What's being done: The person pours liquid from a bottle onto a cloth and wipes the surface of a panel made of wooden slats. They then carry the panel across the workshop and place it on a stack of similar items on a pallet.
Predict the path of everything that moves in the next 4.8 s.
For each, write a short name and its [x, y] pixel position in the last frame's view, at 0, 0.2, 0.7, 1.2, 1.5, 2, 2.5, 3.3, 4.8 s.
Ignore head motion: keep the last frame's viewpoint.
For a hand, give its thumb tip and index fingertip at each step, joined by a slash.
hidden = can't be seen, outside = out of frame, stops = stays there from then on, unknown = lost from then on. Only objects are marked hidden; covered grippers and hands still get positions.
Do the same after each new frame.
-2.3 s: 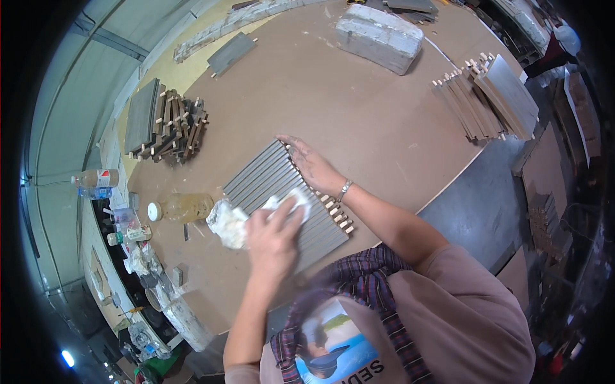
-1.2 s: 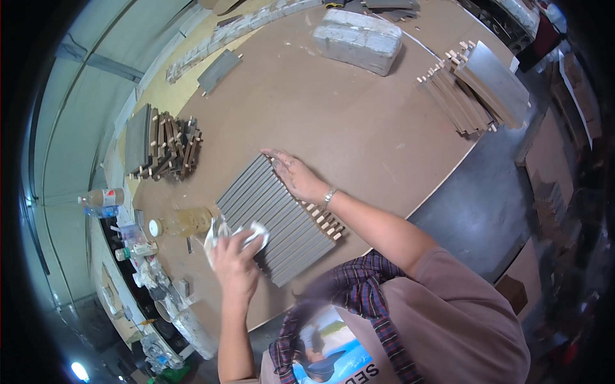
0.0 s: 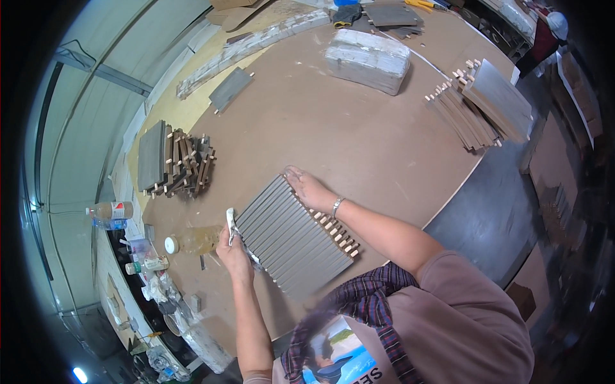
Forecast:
white stained cloth: [236, 234] [240, 237] [235, 225] [231, 233] [255, 271] [245, 272] [263, 261] [255, 268] [271, 282]
left hand: [238, 236]/[232, 220] [237, 237]/[233, 220] [264, 215]/[275, 196] [234, 252]/[234, 234] [249, 270]/[247, 258] [242, 282]/[234, 265] [315, 258]/[328, 240] [279, 283]/[291, 267] [319, 285]/[326, 264]
right hand: [284, 178]/[284, 172] [284, 175]/[283, 170] [285, 179]/[283, 173] [286, 179]/[280, 168] [309, 198]/[298, 178] [338, 245]/[326, 189] [333, 274]/[315, 212] [333, 272]/[315, 211] [335, 264]/[319, 211]

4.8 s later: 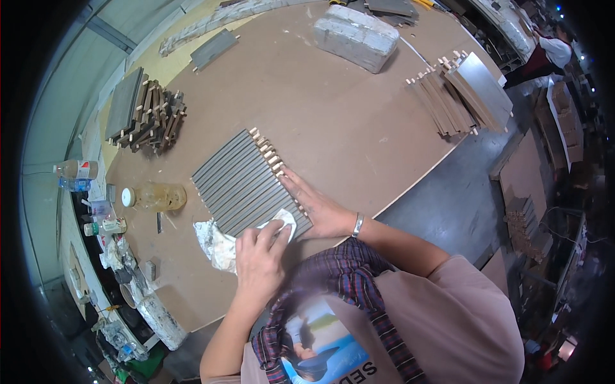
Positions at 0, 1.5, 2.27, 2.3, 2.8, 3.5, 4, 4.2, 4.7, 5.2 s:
white stained cloth: [226, 244] [216, 250] [213, 259] [211, 259] [201, 258] [210, 251] [201, 258] [206, 255] [206, 249] [211, 249]
white-capped bottle of yellow liquid: [157, 197] [157, 197] [157, 197] [157, 197] [157, 217] [154, 203] [154, 186] [163, 170] [160, 176] [160, 176]
left hand: [276, 251]/[285, 228] [263, 262]/[270, 242] [190, 265]/[187, 249] [188, 265]/[186, 249] [173, 259]/[168, 243] [181, 250]/[177, 235] [178, 262]/[176, 244] [190, 260]/[190, 241] [253, 245]/[261, 222] [249, 255]/[260, 235]
right hand: [295, 232]/[282, 172] [297, 237]/[282, 172] [184, 216]/[170, 174] [176, 217]/[166, 174] [167, 213]/[151, 210] [167, 201]/[158, 203] [170, 193]/[153, 169] [176, 182]/[162, 151] [306, 243]/[287, 161] [299, 242]/[275, 177]

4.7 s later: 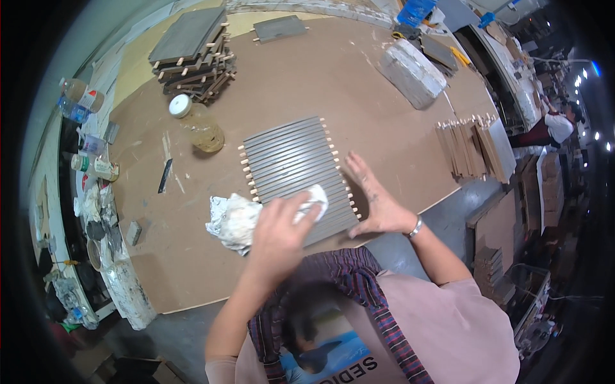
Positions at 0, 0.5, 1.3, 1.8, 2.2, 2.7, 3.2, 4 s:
white stained cloth: [242, 219] [245, 221] [266, 212] [280, 217] [278, 219] [252, 214] [247, 216] [226, 209]
left hand: [298, 227]/[317, 206] [282, 238]/[303, 219] [315, 234]/[341, 215] [319, 233]/[342, 215] [318, 232]/[341, 217] [292, 245]/[293, 224] [319, 249]/[341, 224] [209, 205]/[224, 181]
right hand: [347, 237]/[349, 159] [329, 237]/[333, 169] [324, 236]/[337, 172] [319, 232]/[331, 172] [320, 233]/[334, 172] [321, 225]/[333, 172] [320, 231]/[335, 171] [344, 207]/[346, 159]

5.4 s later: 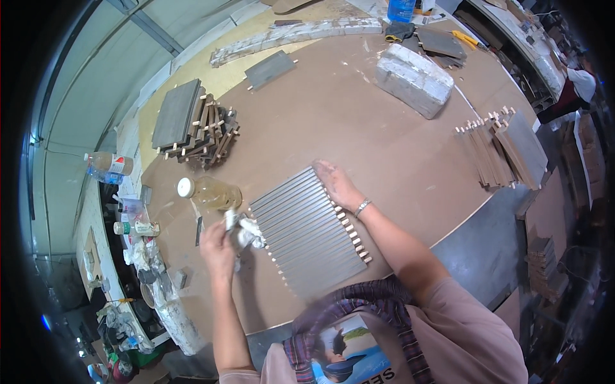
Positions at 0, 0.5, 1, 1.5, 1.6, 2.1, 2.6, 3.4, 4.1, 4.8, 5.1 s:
white stained cloth: [244, 230] [249, 239] [244, 244] [269, 256] [254, 254] [220, 262] [219, 253] [219, 253] [243, 241] stops
left hand: [226, 234]/[227, 220] [230, 250]/[233, 230] [256, 259]/[262, 240] [322, 261]/[338, 242] [272, 282]/[288, 264] [254, 240]/[238, 223] [266, 224]/[249, 203] [273, 227]/[256, 206] [240, 253]/[245, 230] [285, 245]/[294, 230] [287, 242]/[298, 227]
right hand: [315, 168]/[310, 165] [320, 165]/[315, 163] [333, 158]/[328, 149] [350, 275]/[351, 211] [349, 273]/[349, 211] [352, 271]/[352, 211] [352, 274]/[357, 213] [374, 272]/[363, 230] [311, 201]/[300, 170] [304, 200]/[296, 175] [305, 202]/[296, 177]

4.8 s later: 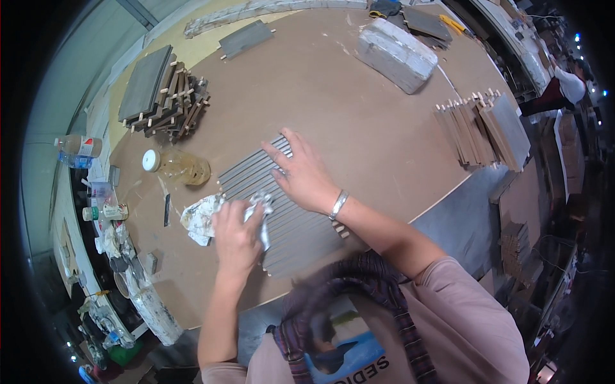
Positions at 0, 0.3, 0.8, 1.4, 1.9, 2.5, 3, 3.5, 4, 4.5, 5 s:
white stained cloth: [213, 218] [214, 217] [216, 221] [178, 209] [183, 234] [182, 234] [208, 241] [208, 239] [214, 234] [216, 236] [210, 245]
white-capped bottle of yellow liquid: [180, 167] [180, 167] [180, 167] [180, 167] [180, 167] [180, 167] [176, 166] [182, 176] [176, 162] [169, 173] [165, 171]
left hand: [255, 221]/[264, 204] [258, 218]/[269, 201] [223, 235]/[233, 221] [183, 243]/[159, 214] [172, 266]/[169, 256] [195, 246]/[173, 231] [185, 229]/[182, 217] [183, 218]/[171, 205] [177, 218]/[184, 201] [179, 220]/[187, 204] [178, 238]/[179, 220]
right hand: [275, 172]/[266, 145] [276, 174]/[267, 147] [279, 174]/[271, 146] [186, 200]/[179, 196] [180, 166]/[181, 147] [180, 222]/[183, 222] [183, 188]/[175, 150] [196, 175]/[180, 168] [193, 164]/[181, 163] [187, 172]/[178, 170] [184, 185]/[163, 151]

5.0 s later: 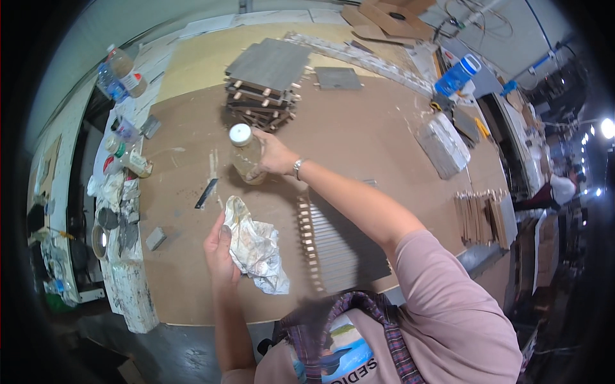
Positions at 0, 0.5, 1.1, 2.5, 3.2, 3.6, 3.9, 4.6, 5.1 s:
white stained cloth: [255, 246] [271, 241] [285, 226] [309, 189] [274, 216] [275, 220] [294, 203] [290, 220] [255, 230]
left hand: [225, 225]/[228, 208] [307, 234]/[318, 212] [312, 242]/[332, 229] [345, 179]/[356, 169] [263, 200]/[274, 186] [262, 214]/[269, 204] [311, 235]/[321, 227] [307, 234]/[321, 222] [230, 250]/[231, 233]
right hand: [247, 177]/[238, 135] [358, 197]/[357, 174] [353, 199]/[353, 178] [358, 192]/[360, 173] stops

